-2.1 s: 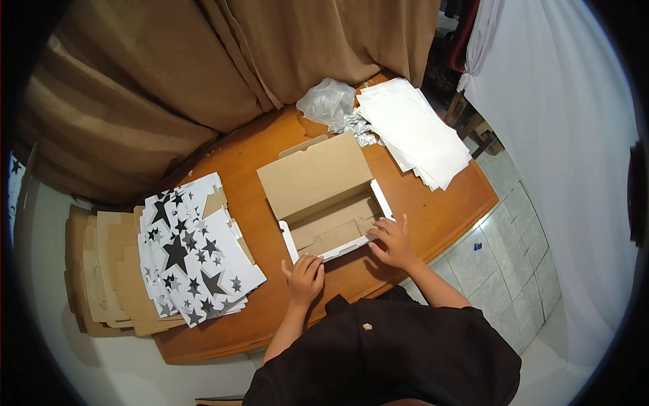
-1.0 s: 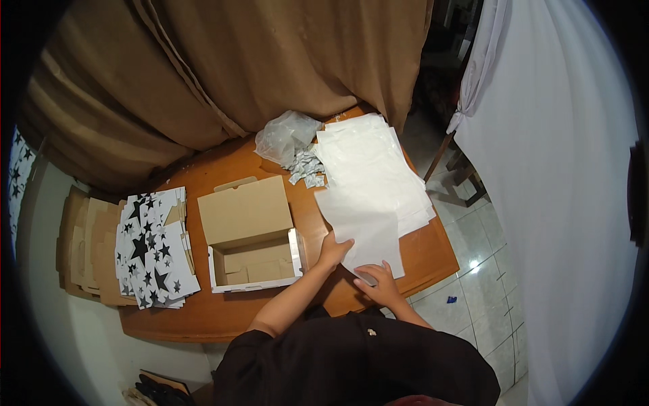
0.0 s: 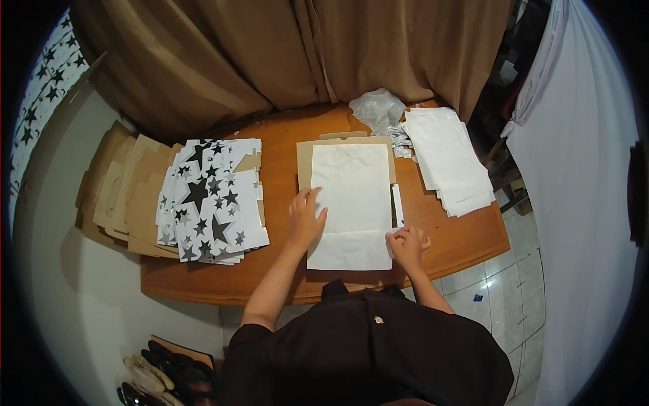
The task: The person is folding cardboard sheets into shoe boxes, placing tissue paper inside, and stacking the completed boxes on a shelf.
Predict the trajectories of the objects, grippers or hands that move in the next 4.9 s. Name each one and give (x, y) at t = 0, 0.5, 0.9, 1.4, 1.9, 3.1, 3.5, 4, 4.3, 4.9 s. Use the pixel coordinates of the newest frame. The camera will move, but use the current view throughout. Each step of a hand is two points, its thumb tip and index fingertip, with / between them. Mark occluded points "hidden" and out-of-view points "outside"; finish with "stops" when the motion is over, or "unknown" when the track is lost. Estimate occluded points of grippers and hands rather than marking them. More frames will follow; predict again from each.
star-patterned shoe box: (348, 198) (348, 198) (348, 198) (348, 198) (348, 193) (348, 198) (348, 198) (348, 198) (348, 198) (351, 211)
white tissue paper sheet: (350, 207) (354, 206) (355, 226) (357, 215) (352, 216) (352, 214) (352, 219) (343, 225) stops
small silica gel packet: hidden hidden (401, 155) (401, 159) hidden (369, 226) (368, 227) (347, 231) stops
left hand: (326, 212)/(320, 192) (360, 219)/(372, 210) (362, 228)/(373, 219) (357, 236)/(357, 226) (347, 247)/(347, 238) (344, 208)/(347, 187) (333, 212)/(339, 208) (335, 236)/(334, 234) (314, 221)/(313, 213) (328, 247)/(326, 238)
right hand: (388, 237)/(393, 242) (410, 218)/(415, 214) (403, 172)/(406, 162) (401, 169)/(400, 168) (403, 176)/(403, 169) (369, 229)/(367, 225) (371, 228)/(370, 228) (364, 226)/(362, 220) (393, 195)/(392, 187) (400, 183)/(418, 170)

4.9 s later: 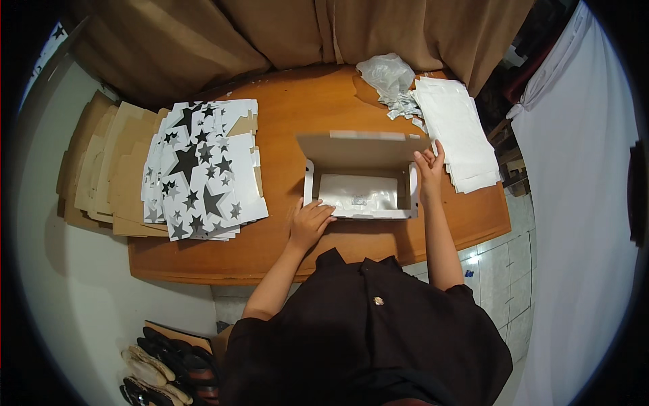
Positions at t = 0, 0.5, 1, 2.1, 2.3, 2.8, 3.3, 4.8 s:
star-patterned shoe box: (362, 181) (360, 189) (354, 185) (352, 175) (350, 173) (350, 171) (334, 189) hidden
left hand: (334, 219)/(332, 210) (349, 225)/(352, 222) (339, 217)/(332, 200) (339, 207)/(337, 195) (339, 207)/(337, 194) (338, 203)/(335, 192) (301, 208)/(293, 197) unknown
right hand: (416, 154)/(433, 141) (388, 203)/(426, 177) (383, 220)/(391, 204) (364, 210)/(359, 205) (364, 206)/(360, 198) (361, 198)/(367, 187) (400, 186)/(406, 170) unknown

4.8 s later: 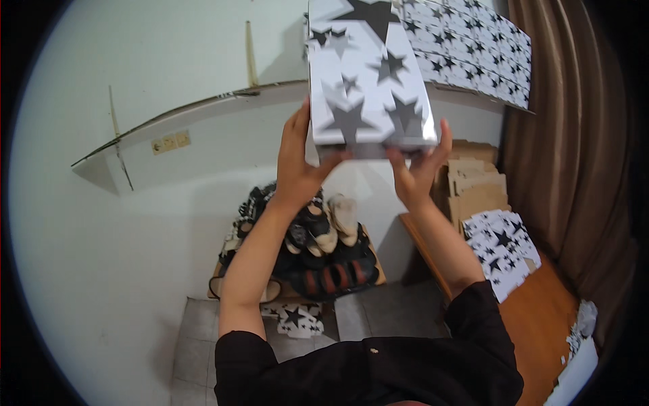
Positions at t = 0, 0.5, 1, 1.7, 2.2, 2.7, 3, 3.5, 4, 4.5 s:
star-patterned shoe box: (367, 81) (315, 34) (331, 8) (333, 5) (329, 11) hidden hidden hidden hidden hidden
star-patterned shoe box: (506, 252) (506, 252) (506, 252) (506, 252) (506, 252) (506, 252) (506, 252) (506, 252) (513, 247) (560, 282)
left hand: (345, 157)/(307, 103) (299, 58)/(271, 29) (320, 74)/(313, 54) unknown
right hand: (385, 156)/(439, 124) (340, 65)/(328, 41) (353, 4)/outside (331, 19)/(340, 2) (344, 54)/(349, 38) (422, 210)/(428, 200) (458, 269)/(464, 261) (483, 300)/(496, 287) (503, 290)/(512, 278) (561, 323)/(557, 326)

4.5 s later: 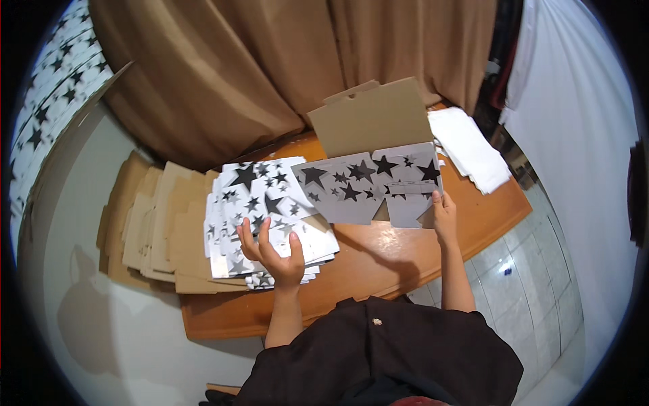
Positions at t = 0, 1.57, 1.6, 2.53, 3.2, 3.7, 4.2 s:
star-patterned shoe box: (373, 167) (411, 223) (411, 225) (391, 259) (393, 248) (392, 262) (406, 259)
left hand: (292, 238)/(269, 223) (388, 208)/(387, 206) (390, 209)/(389, 207) (328, 195)/(334, 191) (347, 213)/(364, 212) (349, 219)/(359, 222) (365, 226)/(366, 228)
right hand: (435, 193)/(428, 193) (452, 259)/(478, 233) (450, 258)/(478, 231) (447, 247)/(434, 248) (448, 237)/(444, 239) (441, 242)/(434, 246) (468, 244)/(462, 245)

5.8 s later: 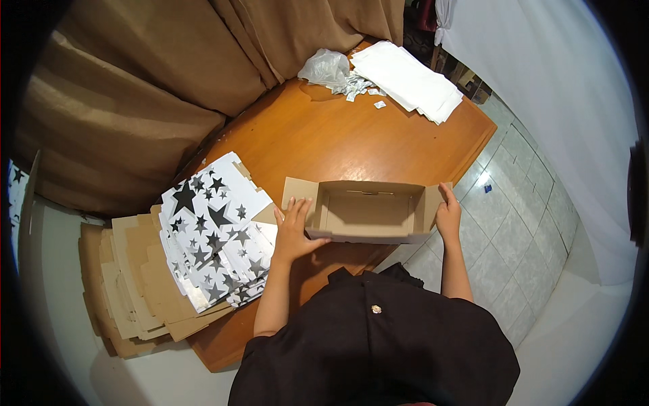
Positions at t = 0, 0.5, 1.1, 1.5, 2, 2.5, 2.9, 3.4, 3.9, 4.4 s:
star-patterned shoe box: (367, 211) (367, 210) (366, 211) (369, 209) (367, 204) (366, 205) (368, 209) (369, 209) (368, 189) (361, 196)
left hand: (330, 242)/(312, 203) (336, 229)/(307, 204) (334, 229)/(304, 212) (333, 228)/(322, 217) (333, 227)/(336, 204) (342, 227)/(332, 206) (337, 226)/(317, 205) (345, 222)/(337, 206) (309, 185)/(306, 183) (320, 230)/(306, 213)
right hand: (445, 206)/(441, 185) (424, 201)/(432, 181) (408, 199)/(411, 183) (410, 193)/(407, 181) (402, 193)/(406, 166) (394, 202)/(407, 163) (397, 205)/(401, 190) (402, 195)/(412, 173) (437, 171)/(420, 181) (418, 202)/(420, 200)

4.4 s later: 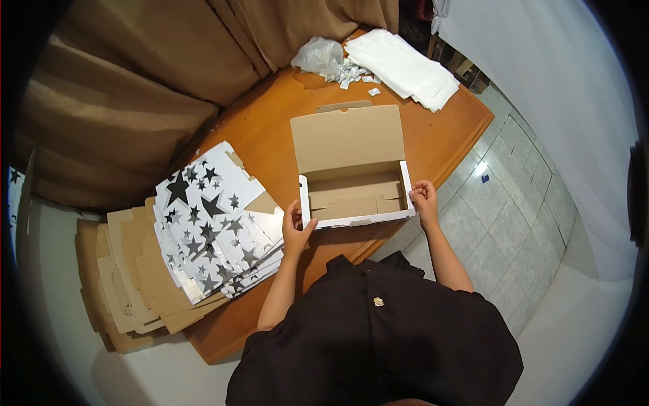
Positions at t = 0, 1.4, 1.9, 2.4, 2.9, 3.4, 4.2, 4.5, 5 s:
star-patterned shoe box: (354, 183) (356, 154) (348, 157) (361, 135) (361, 135) (361, 135) (361, 135) (357, 145) (338, 157)
white tissue paper sheet: (404, 68) (404, 68) (404, 68) (406, 70) (426, 72) (408, 63) (364, 146) (358, 148) (360, 170)
left hand: (313, 218)/(298, 201) (377, 183)/(379, 169) (380, 176)/(385, 163) (400, 142)/(392, 133) (420, 95)/(414, 76) (375, 37)/(376, 42) (373, 151)/(366, 131) (382, 157)/(377, 137) (378, 169)/(371, 155)
right hand: (412, 189)/(414, 187) (407, 169)/(402, 165) (416, 114)/(412, 106) (417, 105)/(415, 101) (442, 96)/(437, 82) (465, 91)/(454, 75) (402, 142)/(406, 141) (399, 135)/(400, 132) (393, 146)/(387, 151)

